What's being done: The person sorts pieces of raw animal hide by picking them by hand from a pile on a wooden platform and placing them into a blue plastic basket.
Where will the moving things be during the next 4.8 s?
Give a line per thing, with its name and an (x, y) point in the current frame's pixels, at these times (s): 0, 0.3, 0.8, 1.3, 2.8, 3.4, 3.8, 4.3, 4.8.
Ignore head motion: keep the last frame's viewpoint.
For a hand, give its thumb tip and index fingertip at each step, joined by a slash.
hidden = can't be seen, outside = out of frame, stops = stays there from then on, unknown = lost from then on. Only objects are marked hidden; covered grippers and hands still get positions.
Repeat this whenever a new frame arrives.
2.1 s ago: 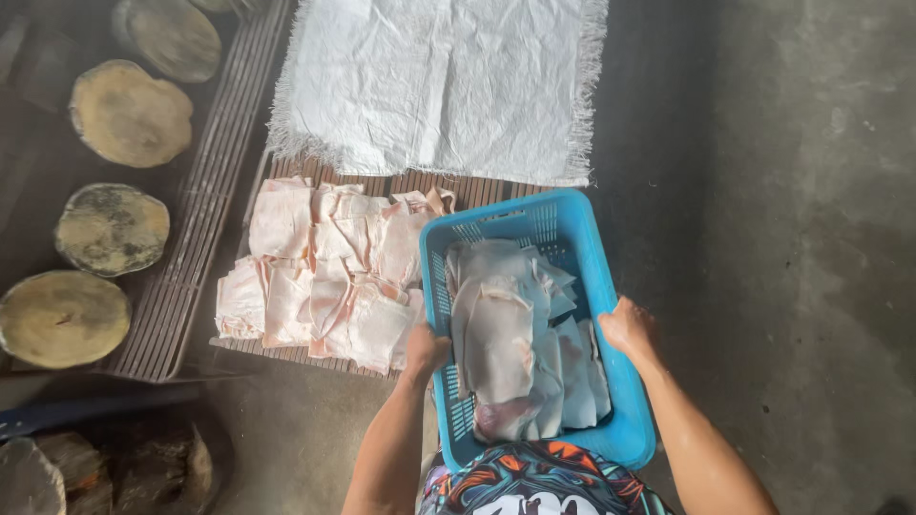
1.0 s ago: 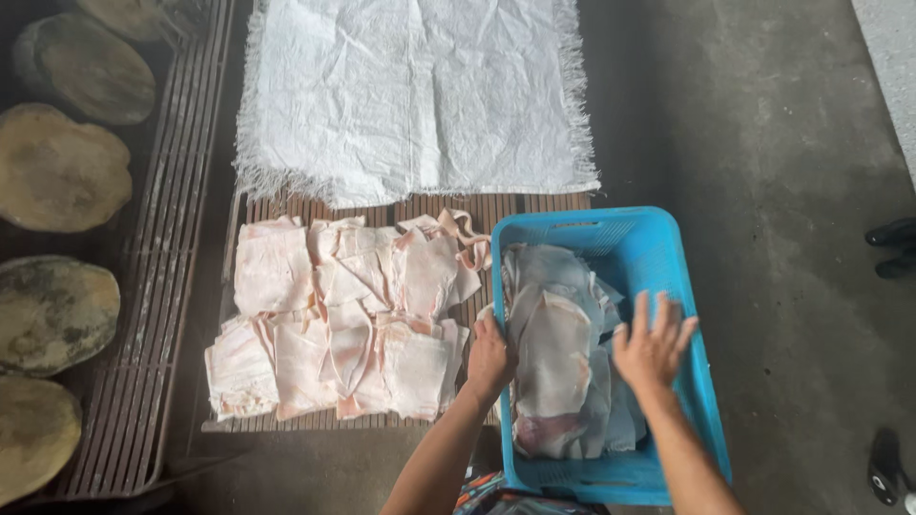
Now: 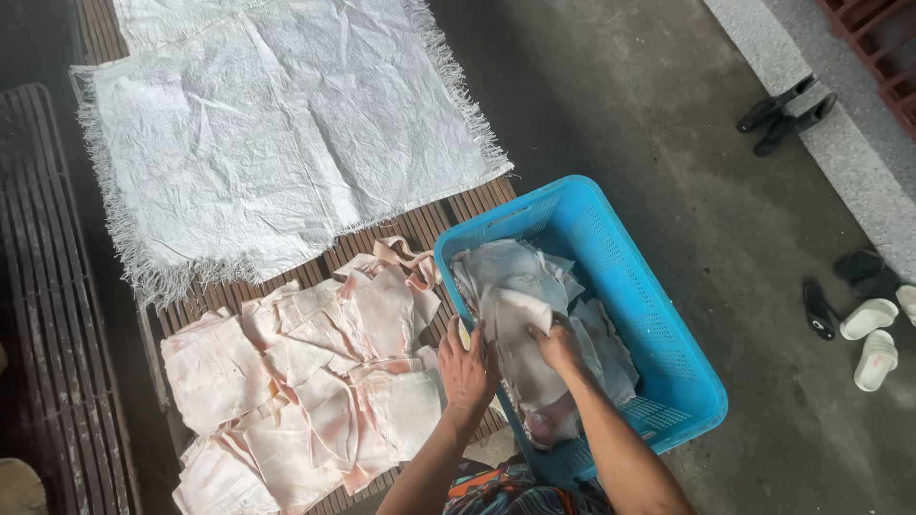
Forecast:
smooth pale hide piece: (521, 340) (517, 327) (571, 347) (514, 329) (258, 359) stops
hide bunch with bright pink patch: hidden hidden hidden hidden (582, 313) (608, 328) (659, 305) (607, 335) (543, 311)
left hand: (494, 347)/(479, 320) (494, 349)/(478, 318) (525, 348)/(491, 317) (453, 346)/(452, 315) (453, 342)/(463, 336) (546, 302)/(546, 295) (637, 302)/(632, 295) (592, 323)/(597, 299) (513, 317)/(529, 300)
right hand: (526, 326)/(538, 318) (520, 340)/(534, 317) (574, 350)/(571, 342) (514, 329)/(506, 319) (566, 318)/(571, 305) (601, 335)/(600, 335) (652, 312)/(630, 306) (656, 323)/(640, 348) (605, 381)/(603, 374)

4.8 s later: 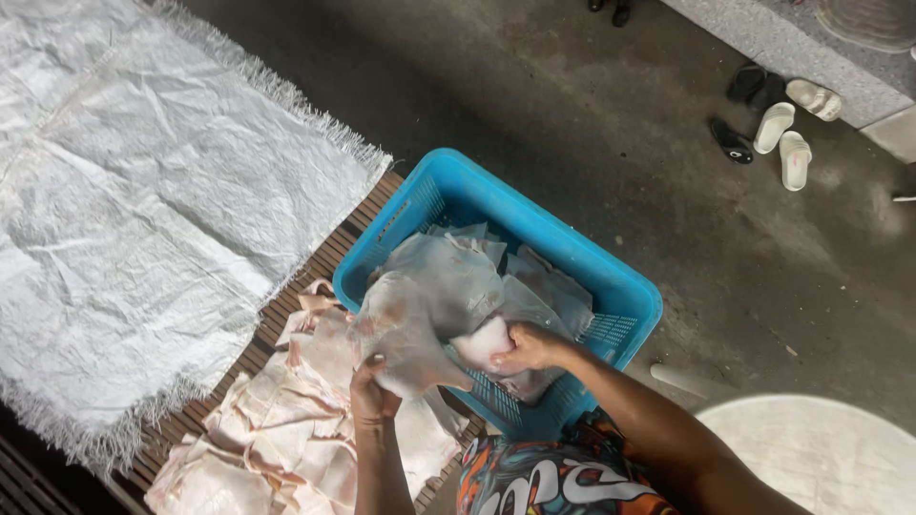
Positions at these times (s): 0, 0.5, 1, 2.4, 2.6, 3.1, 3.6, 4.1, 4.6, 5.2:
hide bunch with bright pink patch: (408, 336) (417, 333) (417, 348) (481, 294) (434, 302) (237, 468) (237, 447) stops
hide bunch with reddish blotch: hidden hidden hidden hidden hidden (418, 289) (418, 289) (411, 291) (418, 280) (420, 270)
left hand: (379, 361)/(393, 331) (359, 352)/(393, 325) (400, 366)/(400, 351) (437, 285)/(423, 262) (368, 320)/(351, 297) (186, 513)/(145, 513) (254, 443)/(256, 428) (376, 328)/(378, 316) (407, 307)/(404, 300) (416, 297)/(411, 288)
right hand: (494, 365)/(493, 355) (414, 318)/(420, 295) (449, 277)/(475, 247) (504, 283)/(495, 275) (466, 299)/(457, 284) (250, 466)/(245, 434) (300, 450)/(287, 434) (417, 305)/(435, 284) (417, 301)/(427, 287) (431, 283)/(453, 247)

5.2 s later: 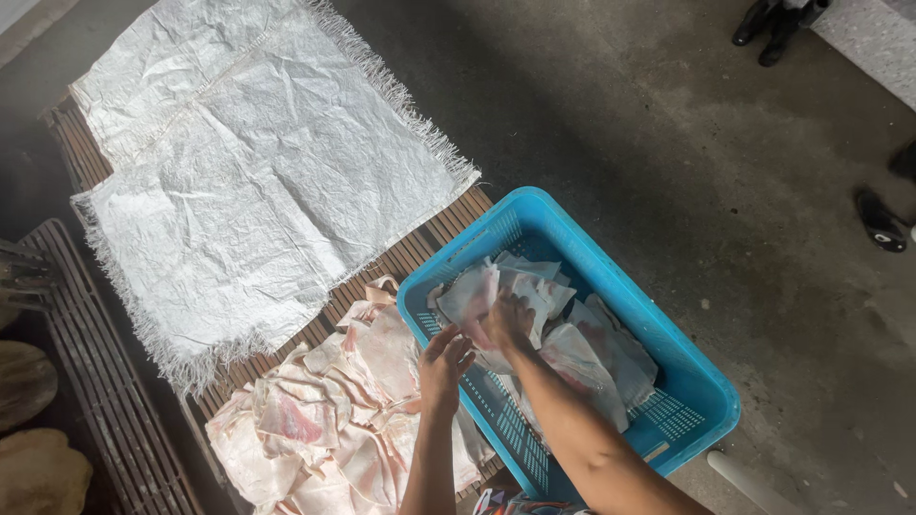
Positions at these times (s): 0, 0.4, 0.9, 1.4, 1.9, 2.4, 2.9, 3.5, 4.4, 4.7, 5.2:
hide bunch with reddish blotch: (472, 303) (470, 309) (466, 319) (429, 315) (506, 305) (378, 349) outside (298, 492) hidden hidden hidden
hide bunch with pink spot: (578, 369) (578, 369) (578, 369) (578, 369) (578, 369) (578, 369) (578, 369) (578, 369) (579, 341) (572, 350) (589, 346)
left hand: (457, 337)/(457, 324) (466, 328)/(449, 318) (453, 322)/(458, 311) (411, 322)/(422, 305) (481, 317)/(475, 307) (339, 391)/(340, 370) outside (295, 475)/(291, 464) (500, 326)/(497, 310) (517, 332)/(509, 321) (535, 337)/(530, 324)
right hand: (481, 316)/(512, 286) (470, 330)/(485, 317) (493, 325)/(492, 314) (512, 320)/(517, 311) (539, 307)/(523, 294) (387, 365)/(381, 326) (288, 514)/(285, 501) (317, 501)/(313, 490) (544, 366)/(568, 338) (552, 398)/(565, 369) (591, 333)/(608, 307)

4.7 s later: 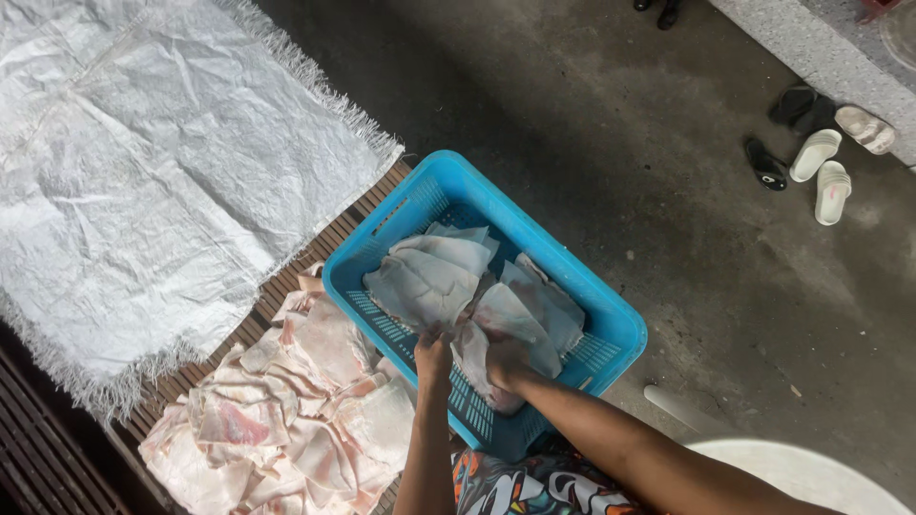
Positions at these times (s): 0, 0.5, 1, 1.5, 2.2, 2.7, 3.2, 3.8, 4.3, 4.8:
hide bunch with pink spot: (501, 340) (511, 338) (513, 344) (504, 341) (478, 318) (410, 325) (459, 333) (332, 394) (169, 500) (169, 460)
left hand: (447, 332)/(440, 320) (463, 334)/(459, 322) (471, 339)/(461, 328) (477, 340)/(465, 332) (455, 325)/(458, 306) (392, 338)/(387, 322) (407, 345)/(410, 328) (290, 421)/(286, 399) outside (214, 478)/(204, 461)
right hand: (487, 386)/(498, 358) (517, 322)/(530, 296) (513, 354)/(524, 326) (511, 339)/(516, 321) (487, 296)/(476, 283) (481, 377)/(498, 360) (478, 303)/(476, 309) (337, 405)/(337, 370) outside/(160, 468) (264, 448)/(266, 431)

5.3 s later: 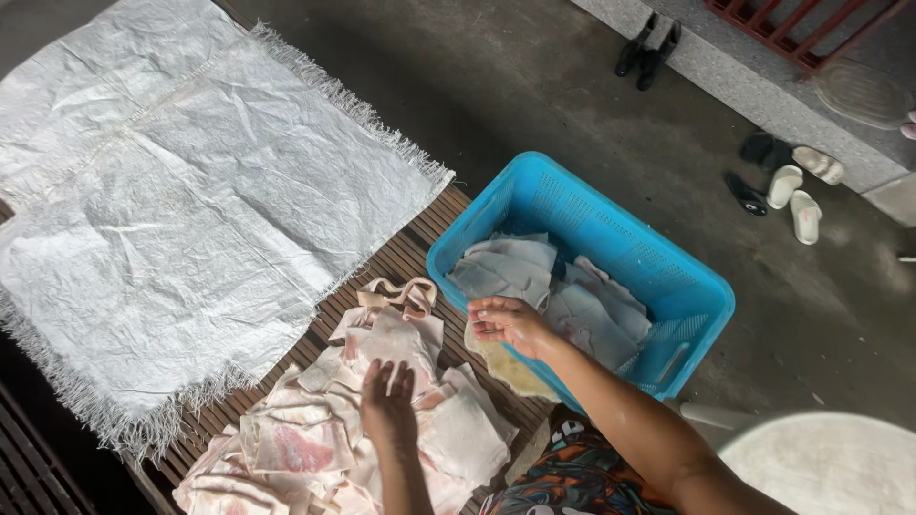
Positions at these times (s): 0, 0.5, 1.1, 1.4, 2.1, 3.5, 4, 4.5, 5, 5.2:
greyish white hide bunch: (504, 272) (509, 286) (510, 291) (505, 299) (502, 294) outside outside (363, 511) stops
white hide with red streak: hidden hidden hidden hidden hidden (501, 281) (501, 281) (501, 281) (515, 266) (511, 263)
left hand: (373, 375)/(378, 362) (480, 318)/(477, 311) (495, 305)/(492, 300) (492, 309)/(489, 305) (489, 305)/(486, 299) outside (350, 505)/(352, 495) (479, 352)/(485, 344) (515, 317)/(516, 314) (513, 310)/(514, 305)
right hand: (486, 316)/(476, 310) (492, 316)/(499, 304) (505, 299)/(509, 287) (518, 295)/(518, 267) (520, 293)/(522, 290) outside outside/(338, 506) (526, 305)/(524, 298) (504, 279)/(511, 261) (505, 303)/(502, 295)

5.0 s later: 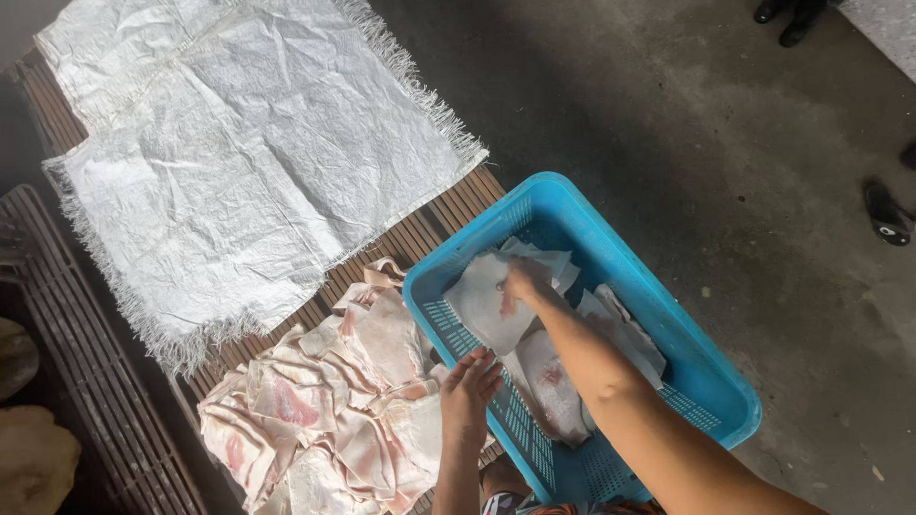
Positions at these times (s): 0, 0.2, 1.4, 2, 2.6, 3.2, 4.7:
white hide with red streak: (494, 300) (486, 301) (527, 323) (361, 458) outside outside hidden
folded pale pinkish hide: (555, 383) (555, 383) (555, 383) (555, 383) (555, 383) (555, 383) (594, 336)
left hand: (476, 363)/(483, 353) (475, 356)/(482, 345) (459, 330)/(462, 317) (346, 448)/(346, 431) outside outside/(300, 508) (566, 333)/(552, 321)
right hand: (497, 288)/(511, 267) (487, 322)/(486, 310) (548, 301)/(542, 301) (399, 431)/(387, 410) outside/(310, 511) (338, 493)/(336, 477) (597, 331)/(597, 329)

